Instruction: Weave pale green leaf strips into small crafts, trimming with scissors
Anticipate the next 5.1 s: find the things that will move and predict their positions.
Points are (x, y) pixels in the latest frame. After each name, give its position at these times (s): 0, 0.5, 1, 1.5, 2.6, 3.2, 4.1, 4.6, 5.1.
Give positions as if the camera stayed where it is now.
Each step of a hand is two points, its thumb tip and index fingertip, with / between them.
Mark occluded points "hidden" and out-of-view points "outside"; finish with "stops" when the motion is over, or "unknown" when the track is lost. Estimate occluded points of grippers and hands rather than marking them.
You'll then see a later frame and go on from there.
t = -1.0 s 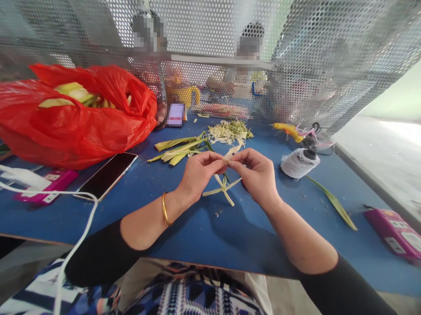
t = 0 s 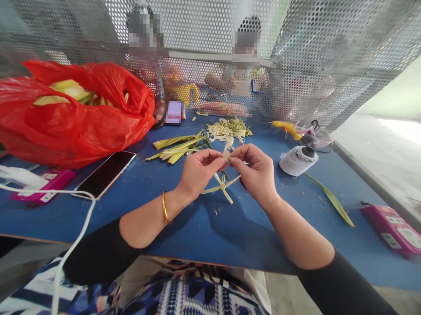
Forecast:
small folded pale leaf piece: (228, 151) (222, 152) (229, 154) (225, 159) (213, 141) (209, 140) (217, 148) (217, 148) (211, 142)
scissors with red and yellow handles: (242, 160) (242, 160) (242, 160) (242, 160) (246, 165) (247, 153) (241, 165) (240, 165) (240, 161)
left hand: (229, 159)/(226, 161) (226, 157)/(223, 159) (228, 159)/(227, 161) (224, 157)/(224, 163) (214, 143)/(213, 146) (207, 142)/(208, 143) (216, 149)/(214, 150) (215, 149)/(214, 150) (205, 141)/(207, 142)
right hand: (231, 159)/(232, 160) (227, 159)/(227, 164) (226, 158)/(232, 158) (222, 162)/(227, 164) (257, 181)/(251, 169) (241, 167)/(239, 153) (235, 176)/(232, 163) (235, 176)/(232, 168) (234, 174)/(236, 159)

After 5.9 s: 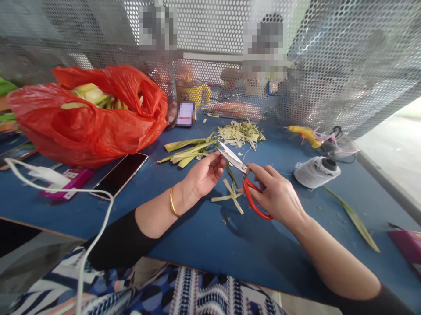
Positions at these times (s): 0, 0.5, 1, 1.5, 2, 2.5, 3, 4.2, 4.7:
small folded pale leaf piece: (220, 151) (219, 153) (223, 152) (232, 158) (245, 174) (246, 171) (258, 171) (240, 180) (238, 186)
cross-shaped woven leaf craft: (234, 196) (234, 196) (234, 196) (234, 196) (234, 196) (234, 196) (235, 197) (231, 172) (235, 186)
scissors with red and yellow handles: (247, 171) (246, 172) (254, 170) (256, 179) (243, 171) stops
left hand: (219, 154)/(219, 154) (219, 156)/(220, 155) (219, 152)/(222, 153) (231, 156)/(230, 158) (245, 175)/(245, 176) (240, 164)/(236, 171) (241, 192)/(235, 195) (236, 173)/(235, 167) (242, 188)/(241, 184)
right hand: (243, 184)/(245, 167) (242, 184)/(243, 169) (248, 177)/(250, 167) (260, 178)/(258, 178) (243, 177)/(244, 178) (252, 171)/(254, 177) (257, 169)/(258, 176) (242, 181)/(242, 184) (247, 186)/(239, 191)

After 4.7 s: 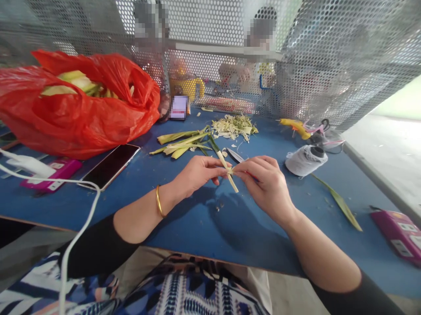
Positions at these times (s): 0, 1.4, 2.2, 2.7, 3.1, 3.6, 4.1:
small folded pale leaf piece: (230, 171) (230, 173) (239, 173) (247, 166) (244, 167) (241, 168) (240, 173)
cross-shaped woven leaf craft: (228, 171) (228, 172) (232, 183) (235, 171) (233, 173) (230, 175) (229, 178)
left hand: (234, 173)/(234, 170) (230, 175)/(231, 176) (232, 183)/(232, 184) (241, 177)/(238, 171) (239, 174)/(233, 171) stops
right hand: (239, 170)/(232, 176) (233, 178)/(229, 183) (232, 176)/(234, 177) (240, 166)/(242, 169) (236, 169)/(239, 171) (234, 172)/(236, 172) (237, 176)/(235, 181)

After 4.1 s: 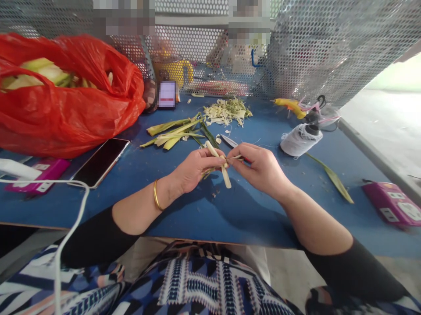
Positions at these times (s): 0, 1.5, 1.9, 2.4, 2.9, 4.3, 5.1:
cross-shaped woven leaf craft: (222, 164) (217, 154) (216, 153) (218, 166) (216, 163) (232, 177) (224, 165)
left hand: (230, 161)/(227, 159) (221, 153)/(219, 157) (220, 152)/(222, 153) (220, 164)/(225, 165) (220, 162)/(224, 163) (239, 176)/(246, 180) (227, 164)/(228, 164)
right hand: (231, 160)/(228, 165) (265, 139)/(261, 139) (244, 150)/(238, 148) (216, 190)/(216, 193) (236, 178)/(239, 179) (288, 166)/(282, 170) (224, 185)/(223, 185)

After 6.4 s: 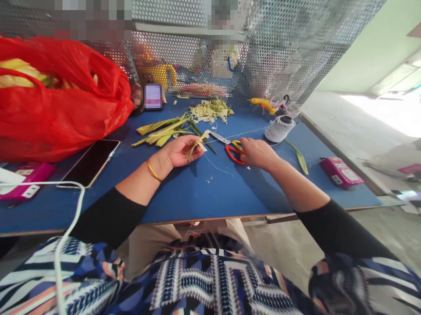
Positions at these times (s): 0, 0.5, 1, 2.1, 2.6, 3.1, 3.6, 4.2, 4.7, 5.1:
cross-shaped woven leaf craft: (200, 141) (200, 143) (203, 143) (201, 136) (200, 136) (213, 153) (196, 132) (210, 145) (200, 135) (201, 140)
scissors with red and yellow handles: (231, 145) (263, 163) (243, 154) (256, 149) stops
left hand: (198, 142)/(200, 141) (200, 143)/(201, 142) (203, 144)/(203, 143) (201, 135)/(203, 137) (200, 134)/(199, 137) (221, 155)/(216, 156) (201, 129)/(200, 133) (217, 147)/(213, 142) (205, 131)/(202, 133) (208, 136)/(205, 138)
right hand: (242, 156)/(239, 148) (260, 167)/(255, 169) (235, 151)/(242, 164) (208, 135)/(210, 139) (218, 127)/(218, 133) (212, 135)/(214, 141) (207, 142)/(207, 149) (209, 137)/(213, 141) (209, 139)/(213, 148) (207, 140)/(209, 149)

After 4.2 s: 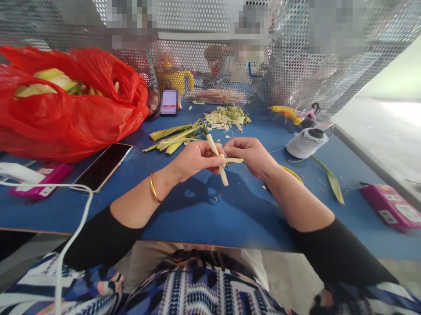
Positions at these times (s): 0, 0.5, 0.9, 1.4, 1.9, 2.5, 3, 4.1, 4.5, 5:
cross-shaped woven leaf craft: (221, 160) (212, 147) (213, 153) (221, 165) (213, 147) (219, 166) (217, 152) (218, 176) stops
left hand: (230, 164)/(225, 157) (218, 143)/(213, 145) (220, 149)/(217, 150) (231, 169)/(222, 163) (218, 146)/(214, 145) (228, 170)/(222, 167) (226, 154)/(221, 151) (218, 179)/(213, 179) (205, 173)/(212, 175) (211, 161)/(207, 170)
right hand: (221, 150)/(226, 155) (221, 152)/(225, 163) (219, 154)/(220, 165) (219, 152)/(224, 157) (221, 151)/(221, 158) (222, 154)/(224, 160) (214, 152)/(219, 153) (223, 170)/(217, 170) (223, 172)/(215, 176) (220, 171)/(215, 176)

